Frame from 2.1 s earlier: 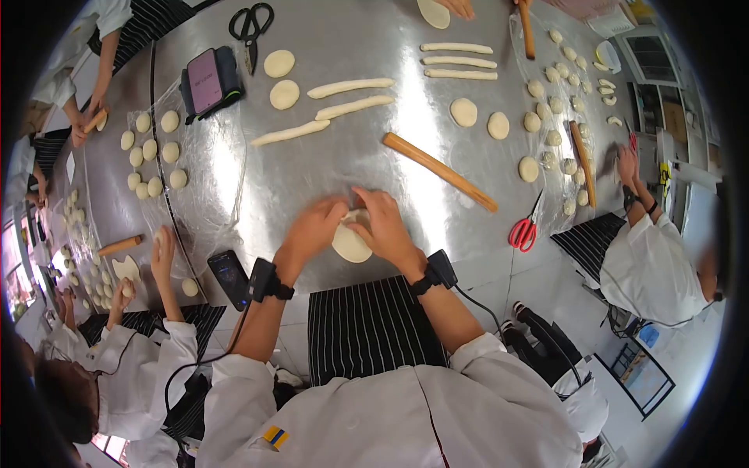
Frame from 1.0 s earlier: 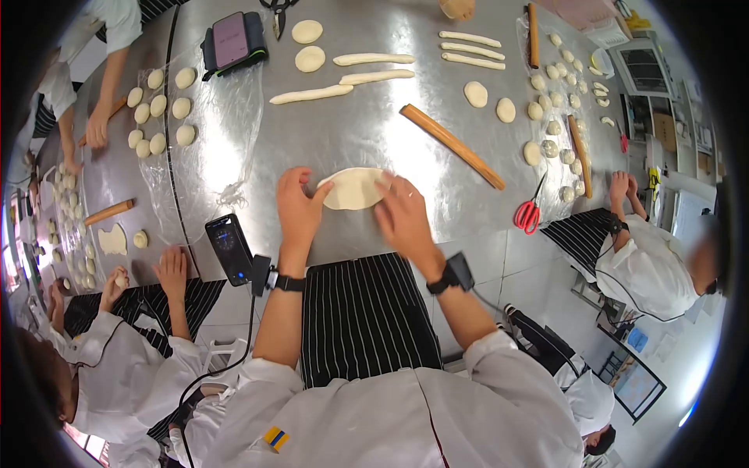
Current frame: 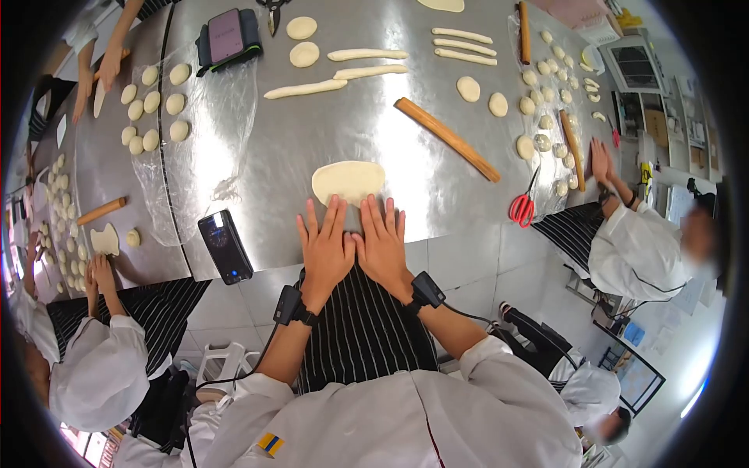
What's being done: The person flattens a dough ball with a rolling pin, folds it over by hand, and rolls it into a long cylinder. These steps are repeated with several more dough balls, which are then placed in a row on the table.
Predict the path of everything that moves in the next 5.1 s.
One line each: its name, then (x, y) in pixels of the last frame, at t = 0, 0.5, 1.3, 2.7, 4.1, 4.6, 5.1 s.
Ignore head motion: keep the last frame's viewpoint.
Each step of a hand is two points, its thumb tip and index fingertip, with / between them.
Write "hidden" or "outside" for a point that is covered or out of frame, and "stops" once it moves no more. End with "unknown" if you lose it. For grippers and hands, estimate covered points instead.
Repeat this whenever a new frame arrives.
wooden rolling pin: (448, 137) (448, 137) (448, 137) (352, 121) (359, 106) stops
left hand: (345, 233)/(341, 201) (335, 236)/(323, 202) (342, 236)/(336, 202) (324, 123)/(317, 105) (336, 165)/(331, 138) (342, 182)/(339, 150) (333, 212)/(328, 180)
right hand: (355, 233)/(364, 201) (361, 234)/(375, 201) (416, 194)/(442, 165) (383, 138)/(384, 113) (380, 140)/(386, 99) (349, 180)/(352, 144) (351, 215)/(357, 180)

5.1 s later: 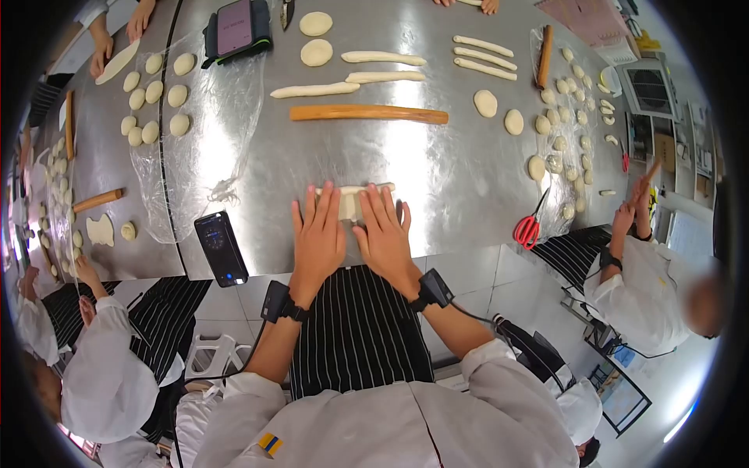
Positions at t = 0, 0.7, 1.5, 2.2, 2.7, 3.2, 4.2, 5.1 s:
pale dough piece: (351, 199) (352, 212) (353, 215) (360, 208) (355, 204) (357, 204) (345, 207) (366, 220)
left hand: (335, 223)/(333, 189) (342, 248)/(340, 213) (329, 251)/(326, 218) (348, 200)/(346, 182) (340, 174)/(330, 157) (332, 215)/(334, 184) (337, 255)/(325, 219) (362, 208)/(354, 178)
right hand: (354, 227)/(363, 192) (354, 234)/(363, 201) (360, 250)/(378, 221) (378, 199)/(382, 183) (373, 197)/(376, 182) (373, 224)/(387, 196) (346, 244)/(360, 210) (360, 204)/(368, 169)

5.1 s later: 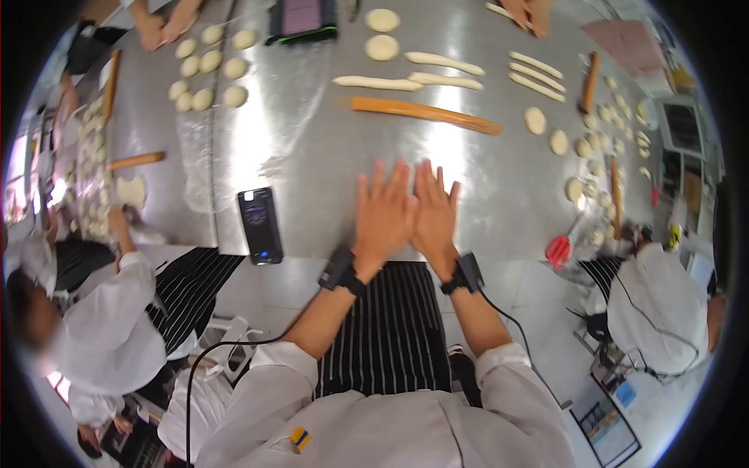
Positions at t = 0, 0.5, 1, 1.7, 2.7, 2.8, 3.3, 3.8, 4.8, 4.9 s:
pale dough piece: (409, 218) (420, 227) (417, 222) (413, 215) (402, 215) (401, 215) (407, 231) (449, 220) (547, 189) (551, 189)
left hand: (411, 204)/(407, 174) (414, 228)/(407, 198) (409, 233)/(399, 204) (400, 191)/(387, 158) (409, 201)/(407, 170) (403, 197)/(401, 165) (396, 225)/(393, 195) (439, 220)/(447, 205) (534, 128)/(536, 117) (533, 129)/(538, 121)
right hand: (409, 200)/(420, 167) (426, 229)/(440, 200) (423, 221)/(441, 192) (435, 177)/(454, 147) unknown

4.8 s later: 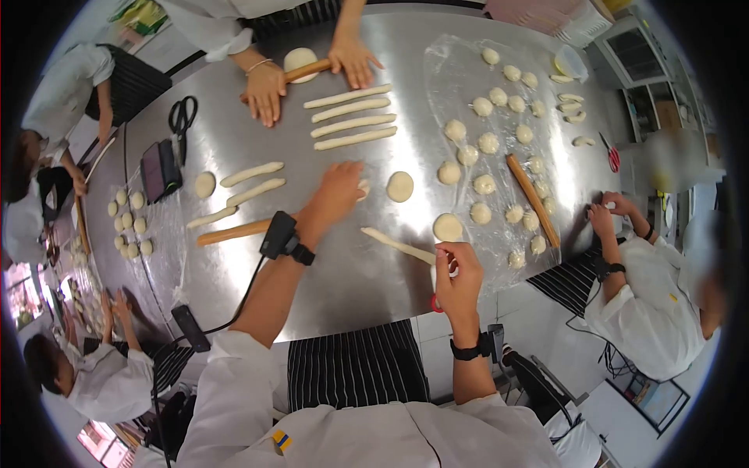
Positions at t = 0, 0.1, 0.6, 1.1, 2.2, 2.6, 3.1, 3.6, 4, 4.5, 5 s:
wooden rolling pin: (258, 227) (258, 227) (253, 226) (291, 268) (233, 265) (230, 291) (254, 314) (256, 323) (240, 265) (300, 225) (315, 198)
pale dough piece: (358, 187) (355, 189) (251, 320) hidden (242, 301) (242, 301) (242, 301) (242, 301) (242, 301) (244, 299) (246, 305)
left hand: (361, 188)/(361, 174) (355, 192)/(359, 180) (251, 318)/(253, 311) (250, 282)/(235, 258) (187, 241)/(175, 227) (200, 293)/(194, 287) (230, 312)/(221, 291) (236, 335)/(230, 323) (199, 246)/(186, 231) (235, 286)/(225, 264) (238, 287)/(237, 283)
right hand: (441, 251)/(438, 248) (434, 249)/(431, 244) (269, 231)/(263, 217) (317, 308)/(315, 297) (240, 242)/(240, 217) (249, 299)/(246, 286) (270, 310)/(272, 284) (277, 328)/(271, 302) (245, 237)/(245, 214) (329, 227)/(324, 215) (250, 282)/(239, 257)

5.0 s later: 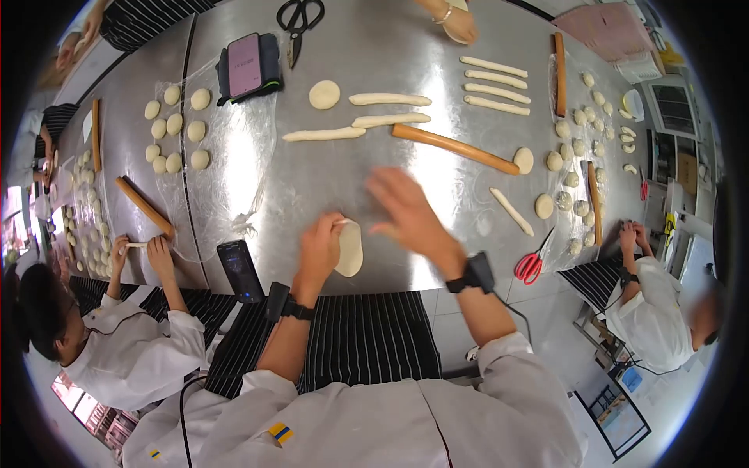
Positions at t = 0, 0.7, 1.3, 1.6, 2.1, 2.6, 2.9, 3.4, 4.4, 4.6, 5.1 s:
wooden rolling pin: (459, 147) (459, 147) (459, 147) (459, 147) (459, 147) (459, 147) (457, 146) (362, 261) (361, 186) (360, 248) (350, 190)
pale dough piece: (346, 247) (330, 258) (351, 254) (351, 258) stops
left hand: (338, 224)/(338, 219) (307, 259)/(349, 242) (341, 261)/(330, 255) (347, 273)/(335, 255) (356, 299)/(352, 271) (352, 304)/(352, 273) (299, 201)/(279, 167) (338, 277)/(329, 250) (324, 199)/(322, 177) (324, 254)/(319, 231) (291, 147)/(281, 128)
right hand: (376, 219)/(373, 186) (335, 254)/(333, 255) (375, 255)/(387, 239) (376, 270)/(380, 255) (359, 295)/(364, 269) (366, 299)/(372, 271) (467, 163)/(477, 142) (379, 267)/(374, 252) (397, 199)/(398, 182) (395, 254)/(395, 235) (381, 172)/(386, 138)

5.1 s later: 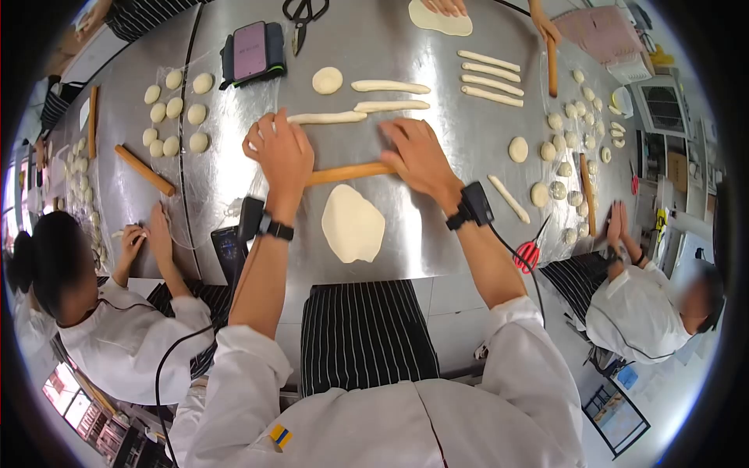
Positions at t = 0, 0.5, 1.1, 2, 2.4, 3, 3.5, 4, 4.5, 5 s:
wooden rolling pin: (351, 172) (362, 143) stops
pale dough piece: (352, 225) (358, 224) (343, 246) (348, 243) (344, 245) (355, 251) (352, 255) hidden hidden hidden
left hand: (294, 128)/(285, 109) (341, 214)/(344, 186) (341, 231)/(345, 199) (338, 260)/(345, 229) (325, 264)/(330, 230) (334, 283)/(333, 247) (344, 282)/(342, 252) (357, 274)/(355, 244) (356, 249)/(348, 223) (355, 237)/(348, 210)
right hand: (382, 154)/(388, 121) (380, 186)/(387, 146) (346, 225)/(351, 191) (350, 258)/(362, 227) (354, 260)/(365, 229) (351, 279)/(366, 250) (351, 274)/(366, 246) (351, 268)/(358, 235) (373, 251)/(386, 222) (358, 233)/(371, 201)

